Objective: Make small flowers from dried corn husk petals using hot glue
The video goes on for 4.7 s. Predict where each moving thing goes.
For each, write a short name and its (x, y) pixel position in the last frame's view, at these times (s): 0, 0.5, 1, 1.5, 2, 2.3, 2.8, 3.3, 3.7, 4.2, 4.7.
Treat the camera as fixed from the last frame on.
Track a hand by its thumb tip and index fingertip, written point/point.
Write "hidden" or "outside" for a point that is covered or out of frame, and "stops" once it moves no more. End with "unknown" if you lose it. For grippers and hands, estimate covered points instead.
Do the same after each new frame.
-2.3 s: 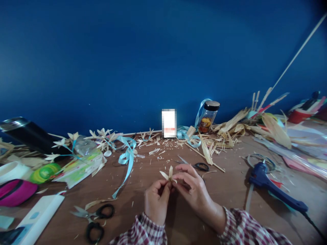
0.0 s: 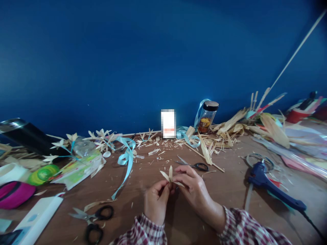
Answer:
right hand: (178, 182)/(173, 181) (178, 182)/(173, 182) (178, 181)/(174, 181) (176, 183)/(178, 175) (177, 183)/(176, 176) (176, 185)/(177, 171) (177, 184)/(178, 170) (178, 184)/(177, 170) (179, 184)/(174, 175) (179, 184)/(175, 182) (178, 183)/(176, 182)

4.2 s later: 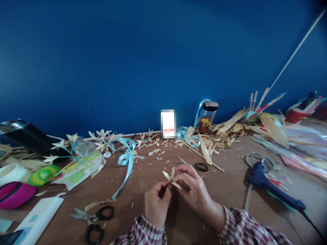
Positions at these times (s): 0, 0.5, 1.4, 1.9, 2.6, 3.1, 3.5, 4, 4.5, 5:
corn husk flower: (171, 180) (172, 180) (170, 179) (170, 178) (168, 176) (168, 175) (170, 176) (169, 176) (169, 175) (167, 173)
blue hot glue gun: (266, 182) (266, 182) (266, 182) (266, 182) (266, 182) (266, 182) (266, 180) (266, 181) (234, 184) (198, 187)
right hand: (179, 184)/(175, 182) (178, 183)/(176, 182) (179, 186)/(174, 187) (180, 183)/(177, 182) (185, 177)/(180, 176) (240, 180)/(234, 177) (275, 192)/(275, 184) (280, 190)/(274, 177) unknown

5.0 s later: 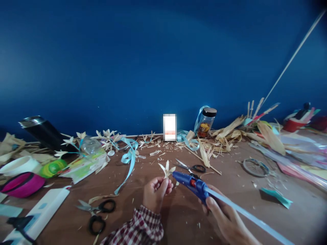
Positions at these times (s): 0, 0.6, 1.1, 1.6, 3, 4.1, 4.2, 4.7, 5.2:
blue hot glue gun: (196, 186) (194, 185) (194, 185) (194, 185) (193, 186) (235, 175) (256, 173) (261, 174) (263, 178)
right hand: (206, 198)/(199, 190) (204, 196)/(200, 204) (204, 195)/(198, 198) (204, 195)/(196, 193) (204, 196)/(197, 199) (245, 187)/(241, 176) (264, 184)/(264, 174) (254, 179)/(254, 172) (182, 177)/(180, 177)

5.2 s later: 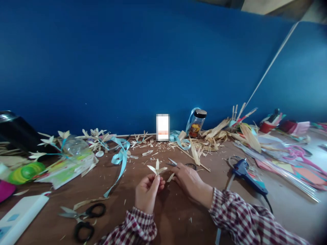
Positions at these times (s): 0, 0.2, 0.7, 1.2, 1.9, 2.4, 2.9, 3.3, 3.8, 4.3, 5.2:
corn husk flower: (157, 170) (157, 169) (159, 171) (161, 170) (163, 171) (163, 171) (163, 172) stops
single corn husk petal: (171, 178) (168, 185) (164, 179) (167, 176) (165, 175) (165, 175) (165, 175) (165, 175) (165, 175) (168, 173) hidden
left hand: (160, 176)/(158, 176) (160, 175)/(159, 176) (162, 176)/(161, 179) (164, 176)/(162, 175) (167, 178)/(166, 175) (165, 178)/(167, 177) (168, 179)/(169, 180) (166, 179)/(169, 183) (166, 179)/(169, 184) (165, 178)/(168, 181) (166, 178)/(166, 179)
right hand: (175, 175)/(173, 175) (175, 178)/(174, 180) (170, 181)/(167, 181) (171, 172)/(169, 171) (170, 171)/(168, 173) (169, 171)/(167, 172) (169, 171)/(166, 173) (169, 172)/(166, 173) (168, 172)/(166, 174) (168, 176)/(167, 164) (168, 177)/(167, 168)

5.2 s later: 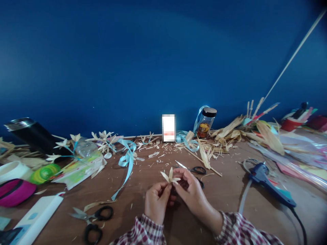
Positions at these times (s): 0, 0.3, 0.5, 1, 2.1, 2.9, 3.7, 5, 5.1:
left hand: (173, 184)/(173, 185) (172, 185)/(172, 185) (170, 184)/(169, 185) (171, 187)/(171, 187) (170, 186)/(170, 187) (169, 186)/(169, 187) (169, 188)/(169, 191) stops
right hand: (175, 183)/(174, 173) (175, 182)/(174, 173) (173, 184)/(174, 174) (174, 182)/(176, 175) (175, 185)/(178, 174) (178, 187)/(175, 176) (176, 184)/(174, 185) stops

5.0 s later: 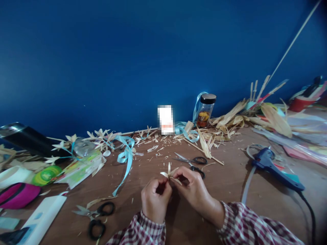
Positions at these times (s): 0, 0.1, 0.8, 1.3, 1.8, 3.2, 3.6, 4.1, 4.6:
left hand: (167, 182)/(167, 183) (167, 182)/(167, 183) (167, 183)/(168, 183) (168, 182)/(168, 182) (170, 179)/(172, 179) (170, 175)/(169, 179) (171, 178)/(172, 182) stops
right hand: (173, 180)/(172, 181) (173, 180)/(171, 180) (174, 179)/(173, 181) (173, 179)/(172, 181) (176, 175)/(180, 166) (176, 175)/(179, 161) stops

